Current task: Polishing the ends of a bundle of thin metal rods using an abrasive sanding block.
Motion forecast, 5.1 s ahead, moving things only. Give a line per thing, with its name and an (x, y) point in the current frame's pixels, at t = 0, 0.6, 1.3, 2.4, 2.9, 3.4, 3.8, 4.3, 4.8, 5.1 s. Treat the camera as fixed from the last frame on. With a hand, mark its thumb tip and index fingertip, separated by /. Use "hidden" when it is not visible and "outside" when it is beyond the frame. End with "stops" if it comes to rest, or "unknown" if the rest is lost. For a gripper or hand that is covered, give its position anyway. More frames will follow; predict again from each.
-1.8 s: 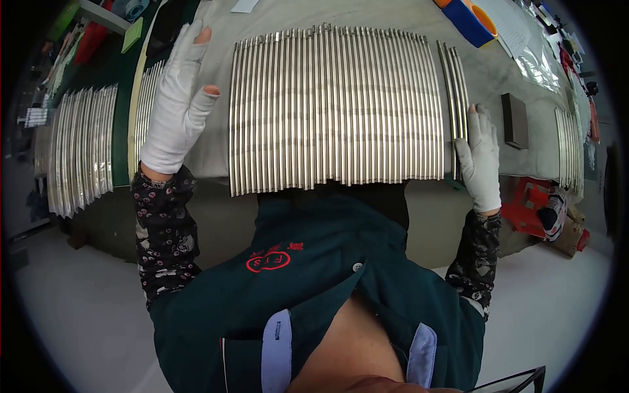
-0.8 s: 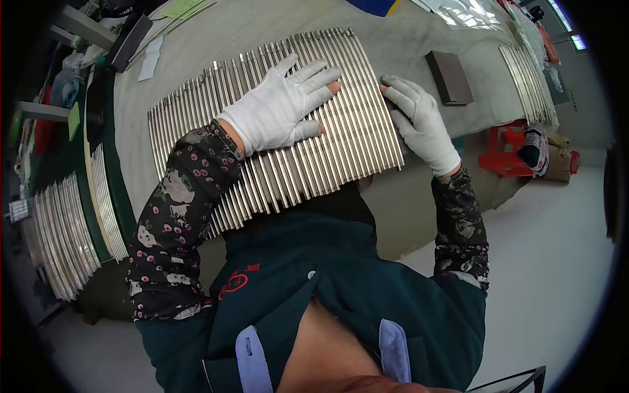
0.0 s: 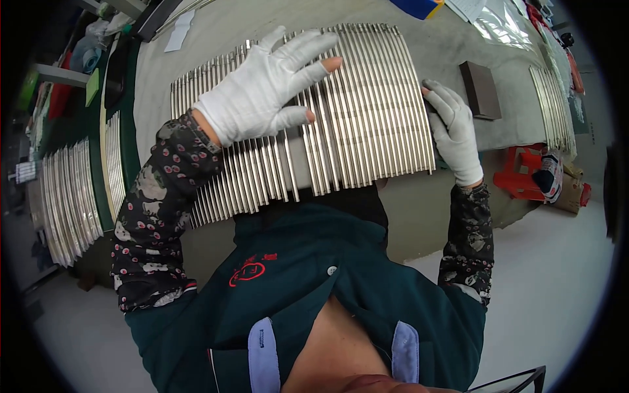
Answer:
large batch of thin metal rods: (310, 118) (297, 118) (312, 109) (306, 113) (304, 115) (307, 113) (304, 115) (303, 116) (297, 116) (292, 117)
left hand: (315, 124)/(337, 60) (291, 119)/(299, 66) (229, 155)/(238, 97) (204, 139)/(199, 85) unknown
right hand: (433, 111)/(427, 91) (441, 111)/(430, 88) (424, 136)/(423, 123) (405, 149)/(405, 133) (396, 159)/(394, 140) (388, 165)/(382, 141) (382, 166)/(370, 144) (369, 170)/(355, 146) (355, 175)/(339, 151) (344, 178)/(333, 154)

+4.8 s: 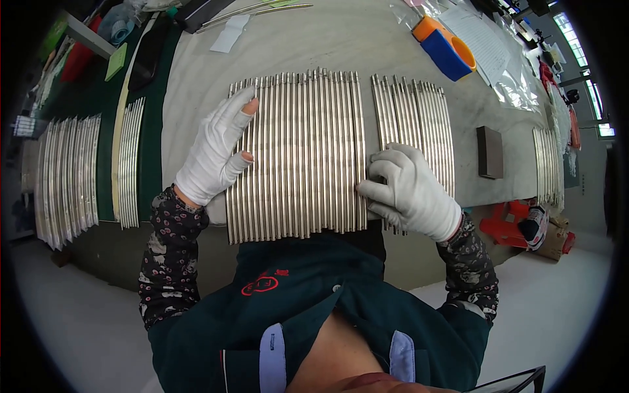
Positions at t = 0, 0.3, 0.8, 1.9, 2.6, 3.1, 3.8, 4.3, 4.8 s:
large batch of thin metal rods: (339, 153) (335, 153) (329, 152) (324, 157) (323, 162) (327, 162) (338, 166) (353, 166) (370, 160)
small batch of thin metal rods: (130, 162) (130, 162) (130, 162) (130, 162) (130, 162) (130, 162) (130, 162) (130, 162) (149, 154)
left hand: (255, 158)/(259, 97) (253, 159)/(258, 96) (253, 162)/(259, 97) (252, 165)/(258, 92) (233, 143)/(241, 80) (241, 143)/(246, 84) (260, 143)/(266, 79) (270, 141)/(273, 78) (162, 199)/(153, 197)
right hand: (375, 213)/(366, 190) (366, 215)/(362, 193) (356, 214)/(347, 191) (329, 219)/(317, 189) (318, 224)/(305, 199) (312, 224)/(295, 197) (298, 222)/(281, 200) (292, 219)/(275, 197) (304, 218)/(271, 198)

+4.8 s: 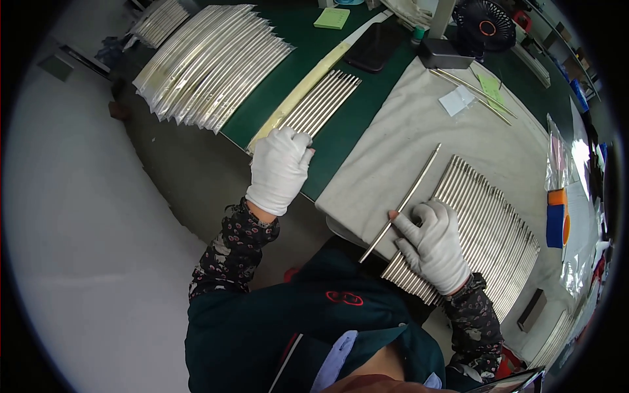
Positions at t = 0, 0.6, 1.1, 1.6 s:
small batch of thin metal rods: (313, 113) (315, 114) (325, 129) (340, 142)
left hand: (312, 151)/(309, 145) (307, 148)/(298, 145) (306, 147)/(296, 142) (317, 155)/(305, 140)

